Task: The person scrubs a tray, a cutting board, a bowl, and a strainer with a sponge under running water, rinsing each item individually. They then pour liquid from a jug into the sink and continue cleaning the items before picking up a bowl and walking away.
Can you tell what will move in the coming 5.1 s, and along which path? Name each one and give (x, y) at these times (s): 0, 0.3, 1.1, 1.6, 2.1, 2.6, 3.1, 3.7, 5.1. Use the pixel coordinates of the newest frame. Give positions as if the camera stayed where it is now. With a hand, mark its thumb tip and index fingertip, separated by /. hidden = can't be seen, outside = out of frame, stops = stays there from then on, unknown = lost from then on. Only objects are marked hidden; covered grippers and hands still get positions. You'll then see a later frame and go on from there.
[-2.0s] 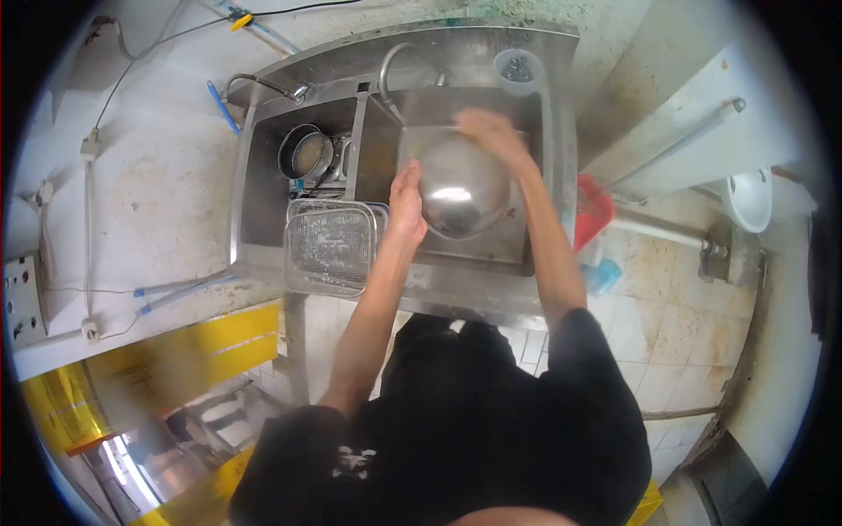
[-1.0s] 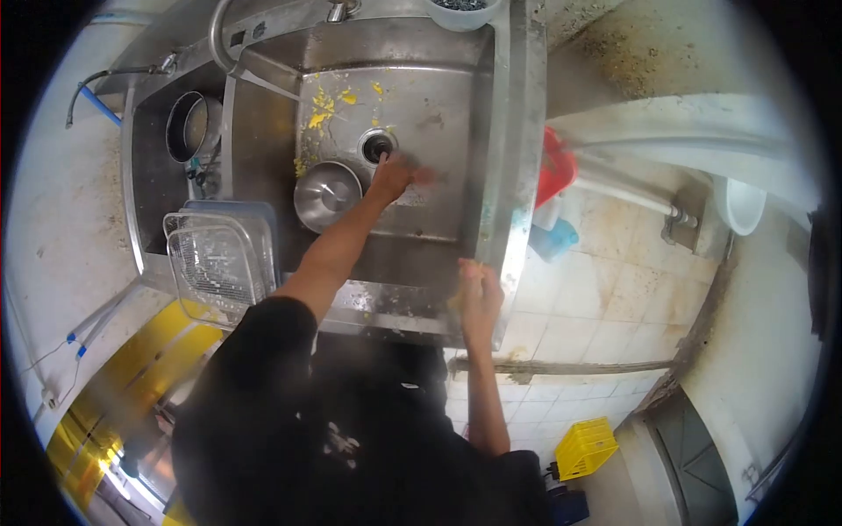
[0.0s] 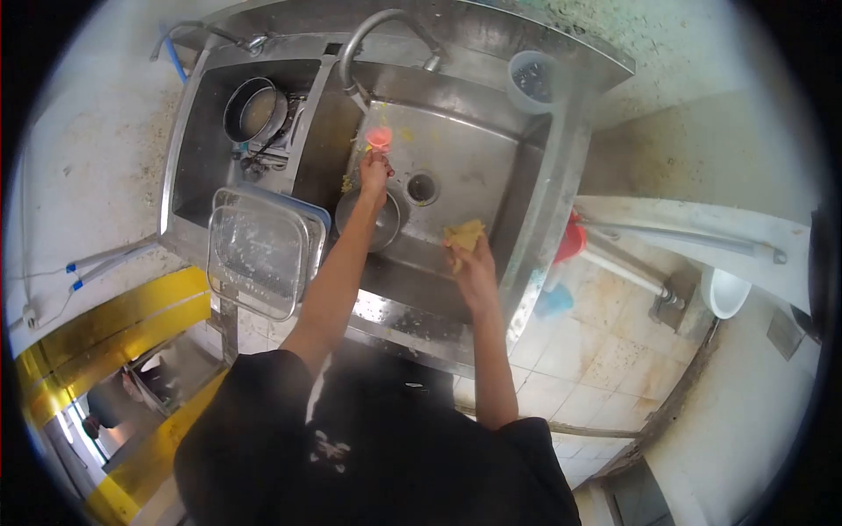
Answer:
small pink scoop: (379, 138) (379, 135) hidden hidden hidden (355, 374) (324, 387) (287, 403) (317, 400)
left hand: (381, 148)/(390, 151) (382, 146)/(383, 144) (394, 198)/(400, 182) (390, 235)/(397, 222) (403, 252)/(411, 237) (402, 265)/(409, 246) (367, 285)/(381, 264) (336, 292)/(352, 289) (379, 261)/(384, 247)
right hand: (464, 243)/(467, 228) (465, 251)/(470, 233) (415, 185)/(408, 174) (405, 221)/(405, 210) (414, 241)/(415, 232) (436, 251)/(429, 237) (406, 241)/(379, 227) (368, 244)/(342, 226) (413, 242)/(402, 244)

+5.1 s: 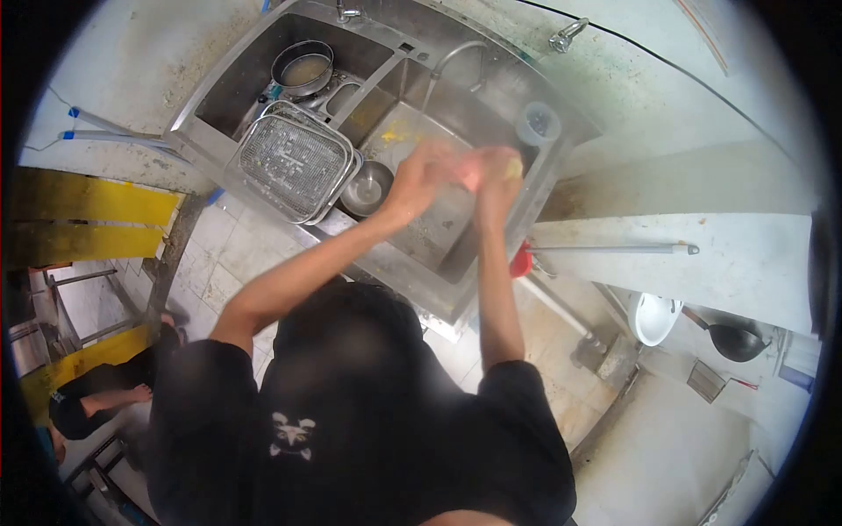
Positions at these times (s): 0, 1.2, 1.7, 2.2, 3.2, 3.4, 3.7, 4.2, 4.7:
yellow sponge: (513, 168) (497, 188) (480, 192) (488, 190) (540, 121) stops
small pink scoop: (467, 171) (453, 181) (450, 164) (436, 150) (419, 135) (419, 126) (417, 126) (421, 123) (424, 134)
left hand: (449, 166)/(455, 159) (447, 152)/(449, 151) (442, 145)/(451, 148) (478, 168)/(473, 151) (416, 126)/(424, 134) (414, 112)/(423, 117) (410, 117)/(411, 115) (409, 114)/(412, 116) (415, 123)/(415, 124)
right hand: (493, 148)/(476, 155) (486, 208)/(488, 191) (481, 190)/(487, 184) (478, 168)/(463, 173) (532, 113)/(547, 109) (459, 113)/(464, 106) (439, 117)/(432, 119) (462, 143)/(452, 146) (465, 159)/(453, 161)

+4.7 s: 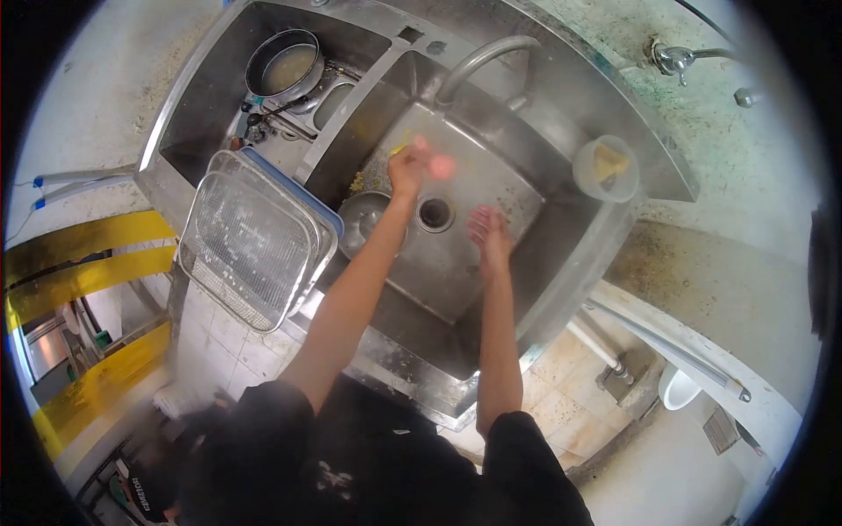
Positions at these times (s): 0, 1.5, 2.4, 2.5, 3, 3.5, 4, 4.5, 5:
stainless steel bowl: (370, 225) (370, 225) (370, 225) (370, 225) (370, 225) (370, 225) (399, 217) (407, 154) (390, 155)
small pink scoop: (441, 166) (435, 148) (437, 140) (440, 135) (449, 145) (157, 129) (126, 262) (187, 344) (208, 358)
left hand: (427, 150)/(427, 150) (452, 120)/(443, 110) (439, 147)/(447, 135) (437, 157)/(448, 144) (463, 109)/(452, 110) (153, 98)/(169, 89) (114, 257)/(121, 249) (176, 330)/(182, 333) (210, 350)/(207, 349)
right hand: (496, 210)/(480, 208) (499, 255)/(481, 251) (494, 261)/(475, 256) (490, 256)/(472, 252) (470, 239)/(455, 235) (482, 87)/(464, 85) (425, 218)/(433, 215) (444, 153)/(449, 135) (434, 154)/(445, 136)

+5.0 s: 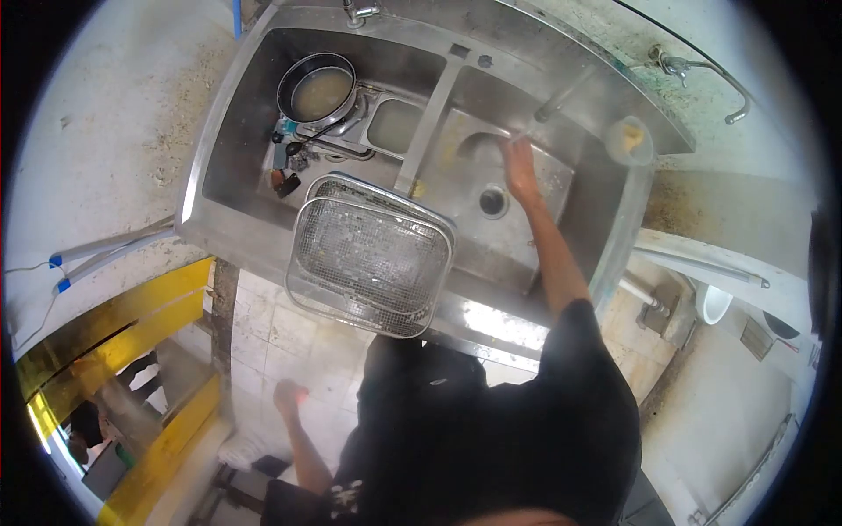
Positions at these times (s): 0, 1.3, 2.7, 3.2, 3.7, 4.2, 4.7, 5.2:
stainless steel bowl: (484, 159) (522, 126) (492, 143) (484, 140) (495, 138) (567, 226) (530, 145) (177, 195)
small pink scoop: (300, 394) (299, 380) (301, 379) (292, 386) (465, 227) (536, 107) (504, 154) (188, 260)
left hand: (300, 386)/(295, 386) (292, 370)/(295, 373) (292, 368)/(295, 367) (277, 374)/(283, 376) (467, 179)/(478, 182) (539, 104)/(533, 99) (518, 110)/(513, 115) (164, 207)/(178, 223)
right hand: (503, 153)/(507, 136) (557, 130)/(561, 113) (508, 155)/(503, 127) (515, 146)/(499, 118) (529, 144)/(529, 121) (580, 239)/(590, 214) (532, 159)/(551, 128) (549, 108)/(538, 103)

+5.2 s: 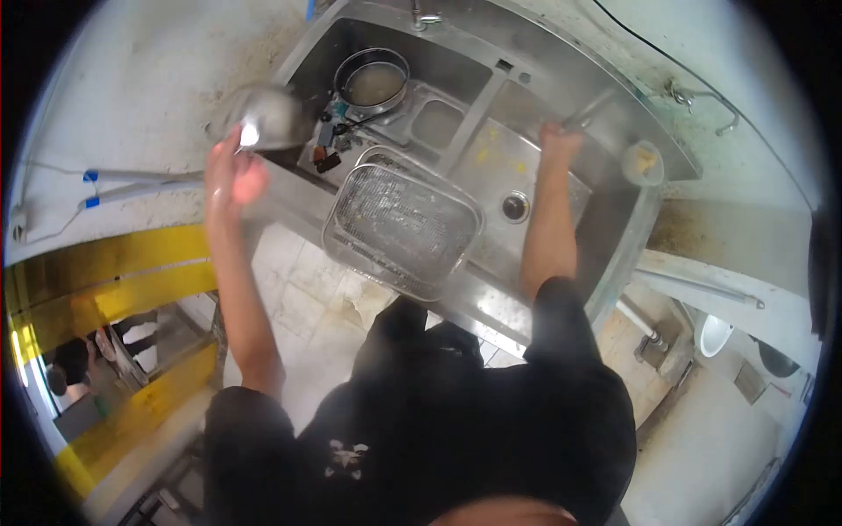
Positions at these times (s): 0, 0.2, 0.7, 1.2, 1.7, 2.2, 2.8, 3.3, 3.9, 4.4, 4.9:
stainless steel bowl: (261, 118) (201, 236) (266, 361) (277, 356) (281, 391) (273, 432) (286, 440) (306, 448) (295, 421) (309, 423) (334, 434)
small pink scoop: (249, 180) (204, 278) (268, 375) (283, 372) (283, 409) (273, 456) (281, 463) (305, 469) (301, 444) (313, 446) (336, 452)
rectangular wire mesh strainer: (401, 227) (401, 227) (398, 226) (418, 232) (558, 241) (530, 240) (531, 242) (529, 250) (542, 206) (529, 157) (525, 144)
left hand: (241, 128)/(250, 145) (187, 244)/(190, 262) (247, 358)/(254, 352) (262, 356)/(268, 352) (265, 395)/(275, 389) (254, 444)/(256, 436) (280, 454)/(265, 447) (296, 460)/(292, 454) (279, 432)/(288, 435) (291, 439)/(300, 433) unknown
right hand: (575, 126)/(565, 121) (558, 134)/(559, 131) (455, 246)/(474, 249) (501, 224)/(511, 228) (566, 195)/(559, 184) (530, 197)/(540, 205) (528, 196)/(528, 205) (523, 205)/(522, 209) (533, 170)/(533, 175) (538, 138)/(532, 138) (541, 121)/(538, 121)

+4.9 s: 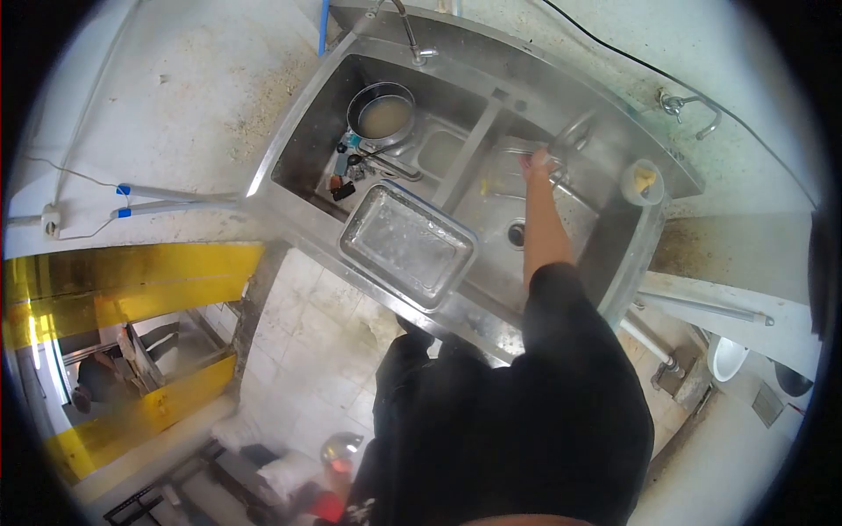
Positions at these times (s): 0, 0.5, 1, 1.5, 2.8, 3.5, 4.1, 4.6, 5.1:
stainless steel bowl: (334, 444) (356, 456) (349, 456) (342, 454) (343, 457) (343, 466) (341, 440) (350, 447) (352, 453)
small pink scoop: (334, 461) (355, 469) (348, 468) (341, 469) (344, 471) (342, 478) (343, 455) (350, 460) (354, 465)
rectangular wire mesh strainer: (524, 171) (539, 196) (556, 197) (541, 182) (527, 174) (537, 179) (517, 197) (514, 182) (534, 190)
right hand: (539, 148)/(538, 148) (552, 181)/(554, 180) (566, 186)/(572, 184) (537, 163)/(535, 161) (545, 141)/(546, 144) (544, 146)/(549, 148) (543, 164)/(539, 165) (526, 174)/(526, 177) (556, 161)/(556, 159)

